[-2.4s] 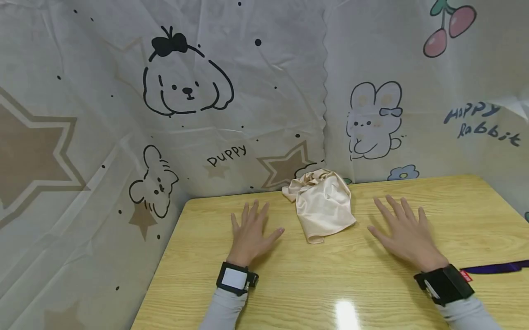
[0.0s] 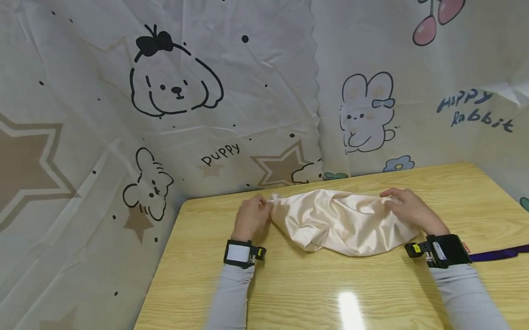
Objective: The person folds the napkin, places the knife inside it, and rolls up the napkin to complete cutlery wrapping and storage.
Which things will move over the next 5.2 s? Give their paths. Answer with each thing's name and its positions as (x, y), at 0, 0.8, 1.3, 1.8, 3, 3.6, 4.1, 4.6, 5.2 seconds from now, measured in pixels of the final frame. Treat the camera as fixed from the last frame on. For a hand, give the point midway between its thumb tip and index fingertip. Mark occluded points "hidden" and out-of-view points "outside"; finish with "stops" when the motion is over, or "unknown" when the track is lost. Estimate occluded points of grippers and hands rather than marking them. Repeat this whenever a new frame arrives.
peach satin napkin: (341, 222) (341, 226) (333, 226) (325, 241) (328, 236) (334, 240) (332, 233) (332, 225) (331, 226)
left hand: (265, 204) (279, 201) (273, 214) (270, 211) (254, 195) (271, 214) (268, 218) stops
right hand: (372, 198) (363, 206) (371, 201) (360, 206) (362, 203) (375, 209) (381, 199) unknown

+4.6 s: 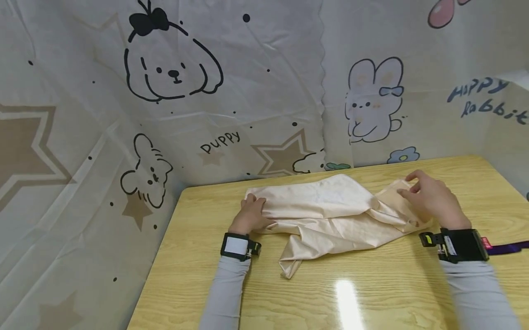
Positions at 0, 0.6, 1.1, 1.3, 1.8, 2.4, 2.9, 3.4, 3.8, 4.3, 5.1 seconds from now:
peach satin napkin: (332, 217) (331, 219) (334, 218) (333, 218) (334, 218) (340, 219) (337, 213) (335, 214) (338, 215) (338, 219) (337, 237)
left hand: (266, 208) (268, 209) (268, 207) (269, 208) (265, 210) (264, 212) (261, 201) (253, 230) (260, 228) (233, 205) (242, 274)

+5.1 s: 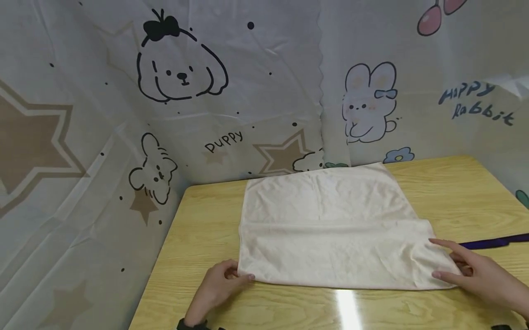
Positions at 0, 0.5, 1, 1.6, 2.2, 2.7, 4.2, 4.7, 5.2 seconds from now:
peach satin napkin: (335, 231) (337, 237) (339, 255) (336, 254) (336, 255) (337, 254) (335, 254) (337, 254) (344, 254)
left hand: (244, 267) (234, 254) (237, 279) (242, 296) (244, 273) (248, 249) (231, 217) stops

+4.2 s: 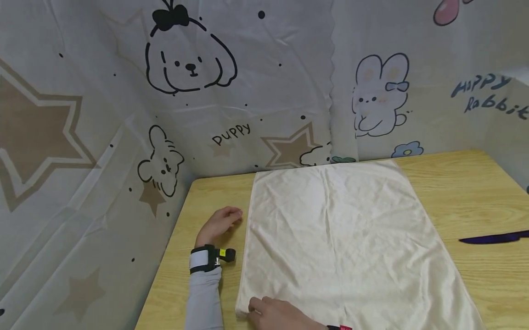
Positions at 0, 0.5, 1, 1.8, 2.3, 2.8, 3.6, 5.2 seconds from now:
peach satin napkin: (343, 247) (346, 248) (353, 248) (371, 227) (378, 219) (379, 219) (379, 218) (375, 216)
left hand: (238, 210) (238, 210) (239, 210) (240, 210) (240, 210) (241, 210) (242, 209) (266, 176)
right hand: (246, 321) (263, 263) (306, 218) (367, 168) (383, 164) (383, 167) (387, 168) (412, 191)

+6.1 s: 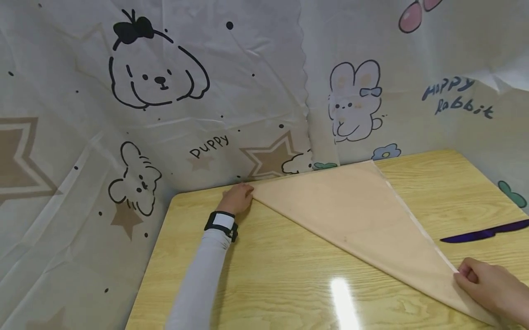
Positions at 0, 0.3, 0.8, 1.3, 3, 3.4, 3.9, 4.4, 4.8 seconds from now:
peach satin napkin: (355, 220) (348, 219) (335, 226) (316, 239) (315, 245) stops
purple knife: (488, 233) (488, 233) (488, 233) (488, 233) (488, 233) (471, 230) (456, 227) (399, 236) (347, 253)
left hand: (247, 190) (240, 200) (222, 223) (201, 261) (189, 266) stops
right hand: (442, 273) (441, 266) (432, 258) (423, 254) (483, 227) (468, 225) (447, 223) (399, 234) (348, 249)

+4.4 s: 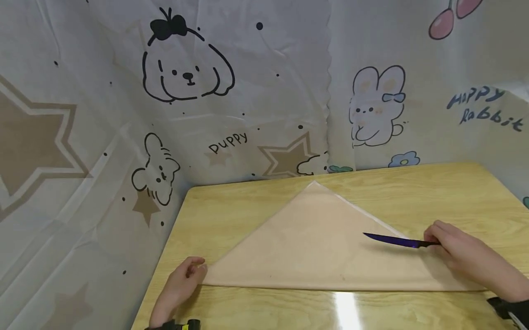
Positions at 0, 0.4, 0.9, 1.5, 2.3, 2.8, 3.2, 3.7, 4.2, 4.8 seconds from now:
peach satin napkin: (327, 247) (327, 247) (327, 247) (327, 247) (327, 247) (329, 246) (330, 247) (332, 248) (338, 246) (341, 243)
purple knife: (416, 243) (362, 256) (331, 274) (317, 279) (316, 279) (316, 279) (316, 279) (316, 279) (316, 279) hidden
left hand: (204, 258) (203, 258) (203, 257) (203, 257) (199, 260) (190, 276) (195, 267) (231, 253) (288, 242) (351, 272)
right hand: (416, 242) (363, 253) (330, 271) (317, 275) (451, 260) (463, 269) (465, 271) stops

